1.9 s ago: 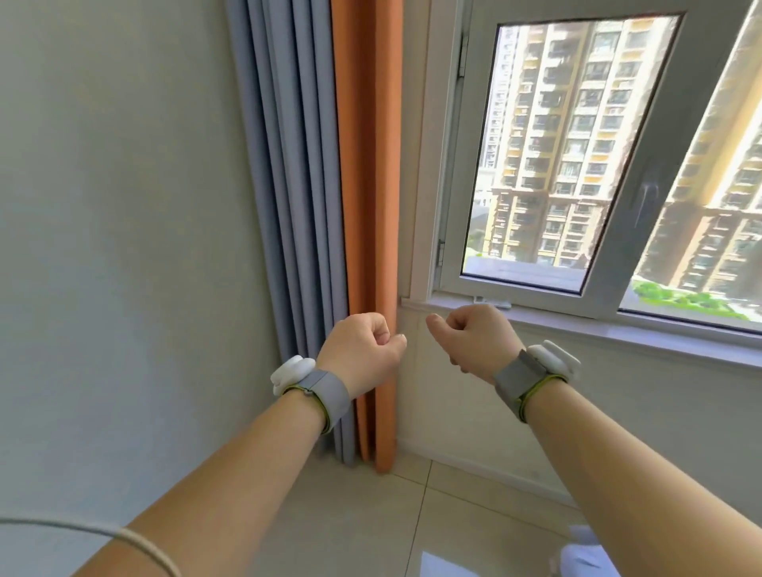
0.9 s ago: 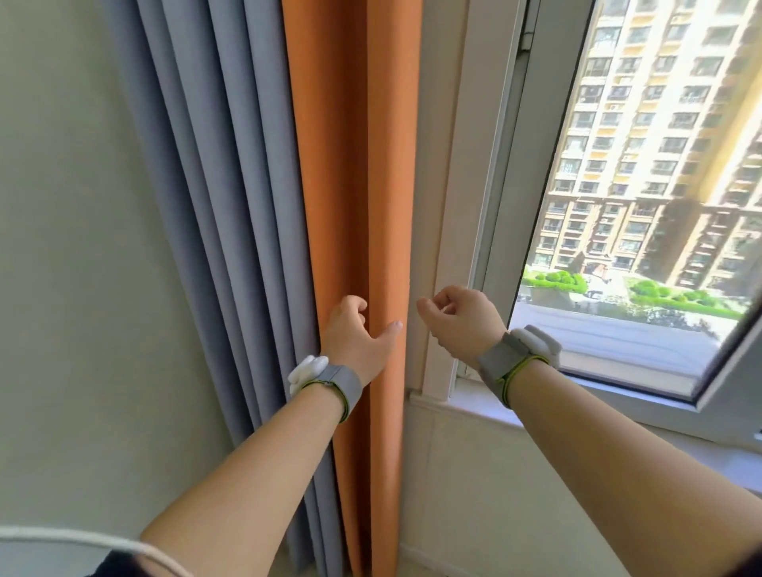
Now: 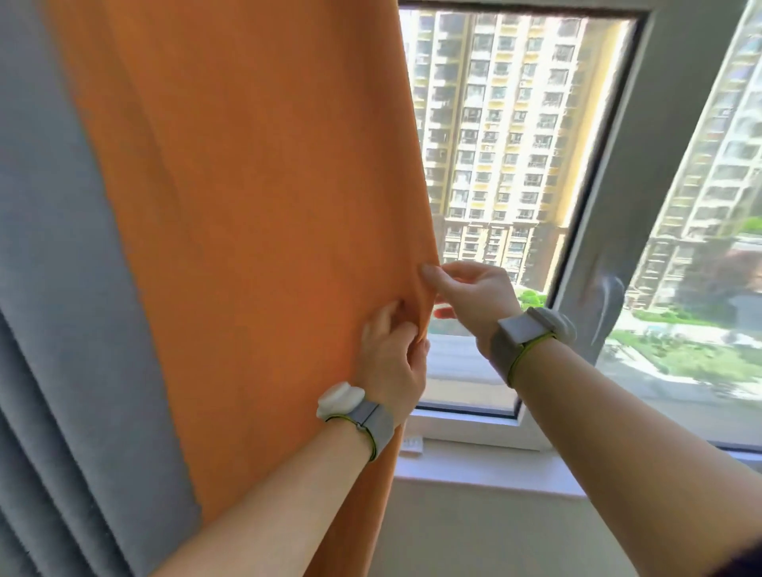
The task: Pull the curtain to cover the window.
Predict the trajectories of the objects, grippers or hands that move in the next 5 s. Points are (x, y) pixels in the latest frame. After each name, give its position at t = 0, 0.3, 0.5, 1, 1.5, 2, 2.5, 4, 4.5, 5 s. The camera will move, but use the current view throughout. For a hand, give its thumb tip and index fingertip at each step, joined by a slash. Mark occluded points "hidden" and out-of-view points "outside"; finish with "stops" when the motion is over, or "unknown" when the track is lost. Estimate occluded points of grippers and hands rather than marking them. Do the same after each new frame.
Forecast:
orange and blue curtain: (226, 262) (353, 253) (411, 253) (530, 229) (582, 218) (667, 227) (715, 226) outside outside outside
left hand: (423, 343)/(418, 343) (579, 357)/(570, 365) (648, 376)/(636, 383) (755, 379)/(743, 382) outside outside outside outside outside outside
right hand: (426, 267)/(427, 277) (600, 279)/(597, 292) (678, 300)/(667, 306) outside outside outside outside outside outside outside

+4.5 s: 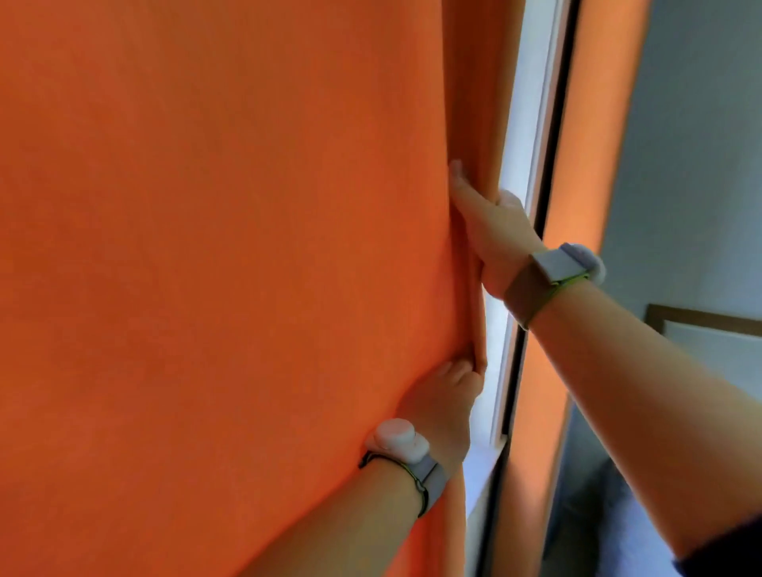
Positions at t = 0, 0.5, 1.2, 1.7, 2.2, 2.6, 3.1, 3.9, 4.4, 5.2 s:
orange and blue curtain: (238, 268) (230, 211) (361, 195) (364, 212) (401, 248) hidden hidden hidden hidden hidden
orange and blue curtain: (577, 226) (577, 226) (577, 226) (577, 226) (577, 226) (577, 226) (577, 226) (650, 273) (679, 274) outside
left hand: (454, 411)/(476, 401) (470, 303)/(416, 223) (481, 267)/(487, 253) (475, 290)/(486, 254) (503, 329)/(518, 309) (537, 340)/(552, 337) (571, 333)/(565, 314) (574, 321)/(565, 321) (566, 334)/(562, 341) (563, 361)/(568, 360)
right hand: (449, 171)/(437, 196) (446, 174)/(434, 182) (485, 172)/(476, 184) (478, 219)/(473, 223) (503, 246)/(499, 248) (552, 278)/(551, 286) (578, 289)/(584, 293) (573, 274)/(572, 275) (563, 281)/(566, 280) (564, 278)/(578, 275)

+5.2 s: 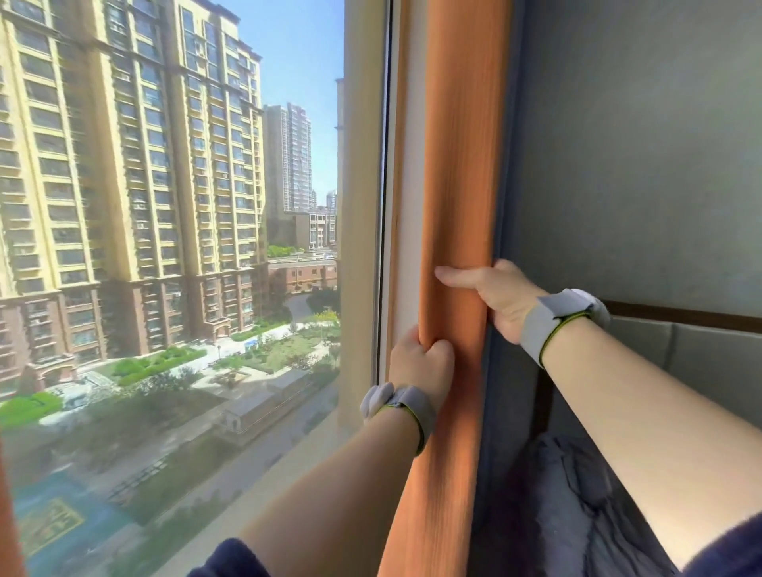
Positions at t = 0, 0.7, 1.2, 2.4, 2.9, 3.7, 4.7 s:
orange and blue curtain: (462, 274) (498, 263) (447, 278) (347, 178) (294, 154) hidden hidden
left hand: (440, 352)/(446, 351) (441, 271)/(426, 281) (409, 311)/(422, 317) (343, 184)/(349, 210) (304, 177)/(308, 231) outside/(76, 54) unknown
right hand: (427, 269)/(452, 267) (424, 244)/(436, 244) (410, 178)/(403, 203) (303, 93)/(314, 134) outside/(310, 61) outside unknown

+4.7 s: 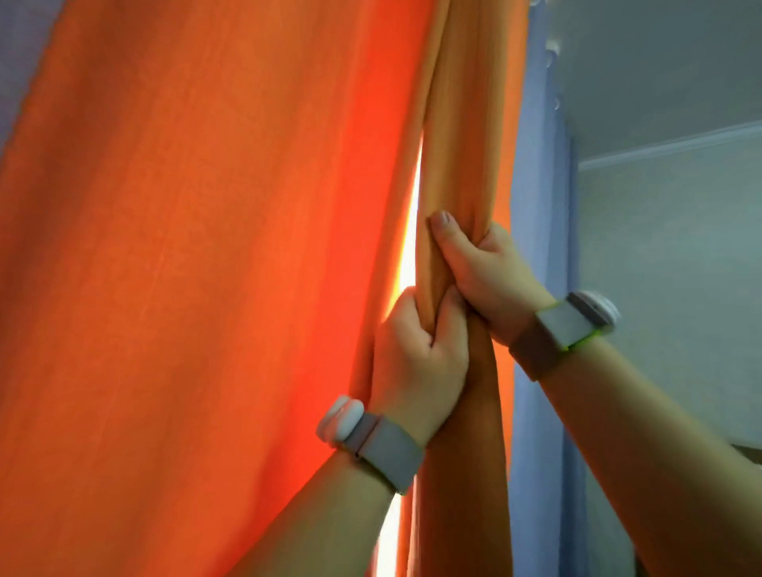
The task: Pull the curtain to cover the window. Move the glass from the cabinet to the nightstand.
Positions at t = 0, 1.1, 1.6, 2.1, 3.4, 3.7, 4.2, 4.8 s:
orange and blue curtain: (488, 309) (489, 385) (509, 384) (510, 380) (519, 455) stops
left hand: (456, 287)/(448, 318) (442, 478)/(440, 471) (490, 472)/(488, 422) (494, 473)/(492, 439) outside/(586, 551) outside outside unknown
right hand: (434, 214)/(428, 232) (438, 412)/(442, 426) (474, 386)/(490, 415) (472, 390)/(484, 408) (572, 505)/(580, 508) outside outside unknown

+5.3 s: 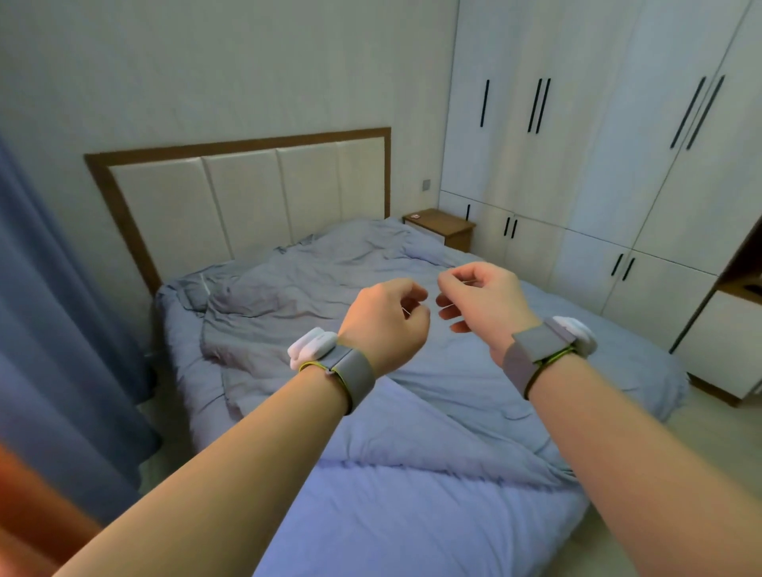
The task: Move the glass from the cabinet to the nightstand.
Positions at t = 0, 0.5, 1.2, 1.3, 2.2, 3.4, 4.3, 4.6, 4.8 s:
left hand: (420, 305)/(425, 295) (444, 295)/(450, 285) (702, 302)/(687, 298) (724, 301)/(711, 296) (735, 228)/(735, 230) outside outside outside outside
right hand: (443, 277)/(441, 281) (468, 272)/(465, 274) (724, 271)/(727, 284) (750, 274)/(751, 286) (757, 221)/(754, 228) outside outside outside outside

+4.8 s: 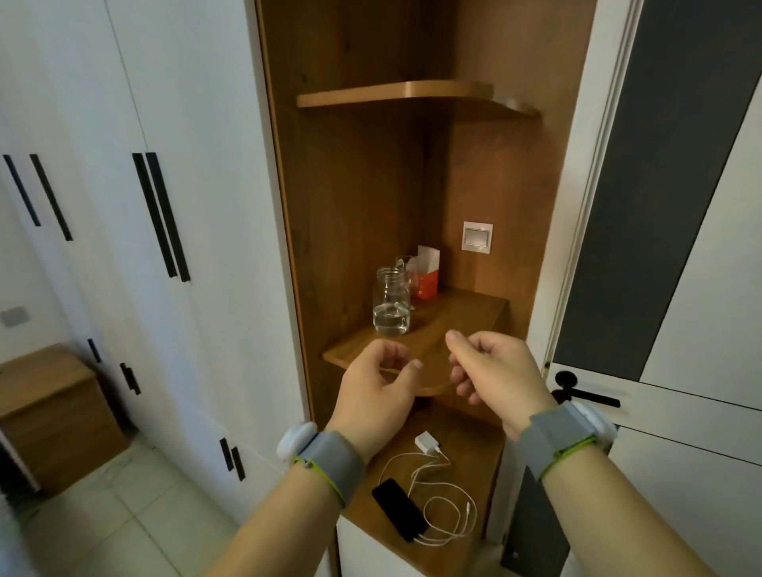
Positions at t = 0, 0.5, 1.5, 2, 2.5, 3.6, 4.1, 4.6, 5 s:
clear glass jar: (392, 302) (392, 302) (392, 302) (392, 302) (392, 302) (392, 302) (390, 300) (370, 307) (275, 331)
left hand: (416, 356)/(411, 349) (440, 293)/(439, 288) (473, 239)/(465, 236) (465, 247)/(459, 243) (461, 251)/(457, 247) (409, 312)/(369, 295) (403, 327)/(379, 309) (396, 336)/(355, 319) (302, 376)/(258, 348)
right hand: (449, 334)/(445, 361) (464, 269)/(460, 285) (478, 228)/(473, 230) (474, 238)/(468, 235) (473, 237)/(470, 233) (407, 293)/(402, 277) (383, 316)/(384, 289) (370, 326)/(361, 294) (265, 354)/(264, 313)

